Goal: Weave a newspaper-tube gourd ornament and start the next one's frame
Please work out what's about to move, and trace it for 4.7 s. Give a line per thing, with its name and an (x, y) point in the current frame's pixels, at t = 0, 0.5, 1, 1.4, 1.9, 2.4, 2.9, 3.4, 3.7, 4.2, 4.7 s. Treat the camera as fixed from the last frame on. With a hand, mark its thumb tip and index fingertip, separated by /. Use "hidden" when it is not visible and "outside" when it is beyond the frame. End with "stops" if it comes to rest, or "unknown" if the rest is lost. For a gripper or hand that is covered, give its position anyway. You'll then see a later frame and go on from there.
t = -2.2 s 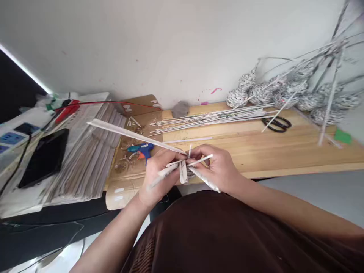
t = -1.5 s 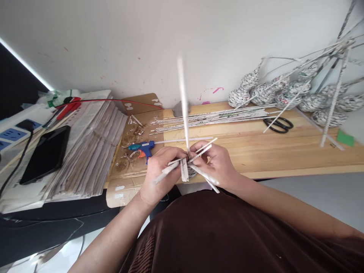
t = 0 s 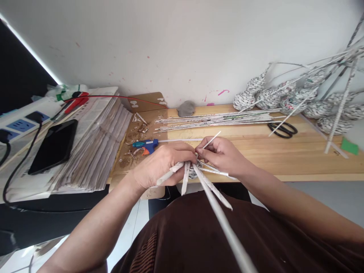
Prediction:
woven newspaper gourd with loose tube ends: (192, 168) (192, 168) (191, 168) (190, 167) (190, 169) (198, 163) (200, 165) (203, 167) (203, 167) (205, 167) (201, 166)
left hand: (187, 168)/(199, 168) (188, 161)/(198, 165) (190, 162)/(192, 159) (191, 162)/(192, 160) (190, 161)/(194, 159) (190, 155)/(191, 155) (194, 159)/(195, 153) (200, 164)/(199, 161) (201, 166)/(202, 164) (202, 169)/(206, 164) (195, 161)/(194, 160)
right hand: (195, 152)/(198, 153) (197, 159)/(201, 158) (198, 164)/(194, 163) (197, 163)/(192, 167) (199, 165)/(195, 165) (207, 156)/(201, 161) (207, 158)/(203, 160) (206, 162)/(203, 161) (206, 162)/(204, 164) (206, 158)/(200, 163) (209, 168)/(205, 164)

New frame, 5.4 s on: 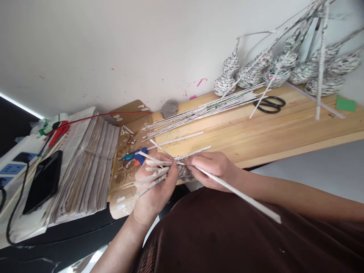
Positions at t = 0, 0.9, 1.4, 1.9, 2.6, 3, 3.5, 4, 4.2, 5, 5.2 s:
left hand: (175, 163)/(173, 165) (172, 160)/(170, 163) (170, 169)/(171, 165) (173, 167)/(174, 167) (171, 168)/(170, 164) (176, 161)/(177, 160) (177, 157)/(175, 156) (175, 161)/(175, 160) (173, 162)/(175, 162) (179, 161)/(171, 154) (180, 162)/(176, 150)
right hand: (192, 167)/(186, 167) (188, 171)/(179, 167) (189, 171)/(180, 171) (180, 171)/(180, 170) (180, 165)/(180, 169) (179, 162)/(180, 166) (183, 158)/(184, 159) (175, 159)/(185, 160) (175, 158)/(184, 159) (174, 159)/(183, 157) (174, 159)/(182, 156)

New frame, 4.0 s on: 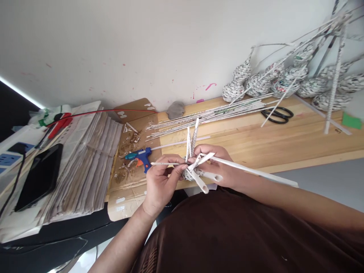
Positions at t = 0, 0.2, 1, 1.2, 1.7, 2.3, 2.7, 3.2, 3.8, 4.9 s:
left hand: (184, 165)/(184, 164) (182, 166)/(184, 165) (189, 165)/(180, 157) (190, 166)/(185, 153) (188, 164)/(185, 157) (186, 163)/(184, 163) (187, 169)/(183, 169) (187, 169)/(183, 167) (183, 166)/(177, 164) unknown
right hand: (187, 163)/(196, 165) (186, 162)/(195, 163) (186, 163)/(194, 161) (186, 163)/(192, 161) (190, 165)/(188, 163) (189, 163)/(193, 163) (193, 165)/(194, 166) (195, 175)/(192, 167) (194, 168)/(194, 171) (191, 170)/(190, 170)

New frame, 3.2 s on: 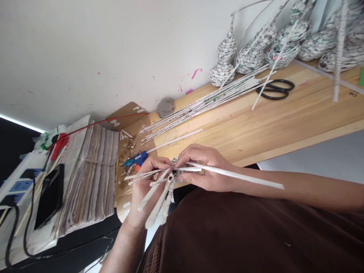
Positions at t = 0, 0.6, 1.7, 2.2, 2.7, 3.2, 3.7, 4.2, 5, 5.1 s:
woven newspaper gourd with loose tube ends: (176, 171) (175, 172) (172, 170) (174, 169) (174, 170) (174, 169) (175, 166) (175, 167) (179, 164) (180, 165)
right hand: (181, 177)/(177, 169) (180, 169)/(181, 173) (177, 172)/(176, 172) (179, 171)/(179, 172) (180, 181)/(179, 183) (179, 181)/(180, 183) (179, 162)/(177, 163) (182, 172)/(175, 171) (187, 174)/(182, 177) (188, 174)/(182, 176)

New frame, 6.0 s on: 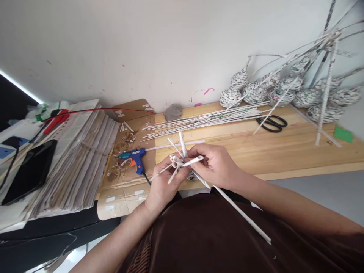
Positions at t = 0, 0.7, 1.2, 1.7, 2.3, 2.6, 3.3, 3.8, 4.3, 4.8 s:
woven newspaper gourd with loose tube ends: (188, 167) (190, 166) (190, 165) (192, 165) (191, 165) (185, 170) (183, 143) (178, 121) (182, 126) (177, 124)
left hand: (192, 166)/(192, 158) (194, 164)/(196, 162) (194, 165)/(193, 168) (190, 166)/(189, 136) (193, 165)/(191, 151) (183, 162)/(187, 153) (185, 139)/(194, 136) (183, 118)/(187, 115) (170, 115)/(176, 114) (173, 117)/(178, 114)
right hand: (190, 161)/(187, 162) (192, 155)/(194, 160) (191, 156)/(191, 160) (191, 169)/(187, 162) (189, 152)/(190, 155) (183, 157)/(181, 159) (175, 134)/(172, 134) (169, 116)/(166, 114) (188, 117)/(188, 121) (187, 116)/(187, 120)

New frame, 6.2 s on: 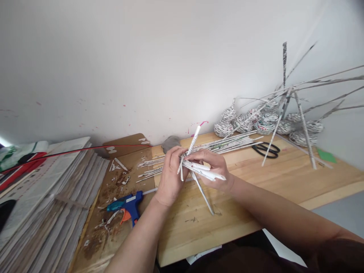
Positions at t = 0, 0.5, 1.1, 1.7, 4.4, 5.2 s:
woven newspaper gourd with loose tube ends: (186, 165) (187, 167) (187, 163) (189, 167) (191, 182) (187, 174)
left hand: (188, 163)/(188, 150) (191, 166)/(186, 146) (191, 163)/(183, 145) (200, 172)/(190, 148) unknown
right hand: (190, 165)/(186, 161) (192, 162)/(184, 163) (192, 158)/(196, 155) (186, 165)/(185, 161) (196, 185)/(193, 181) unknown

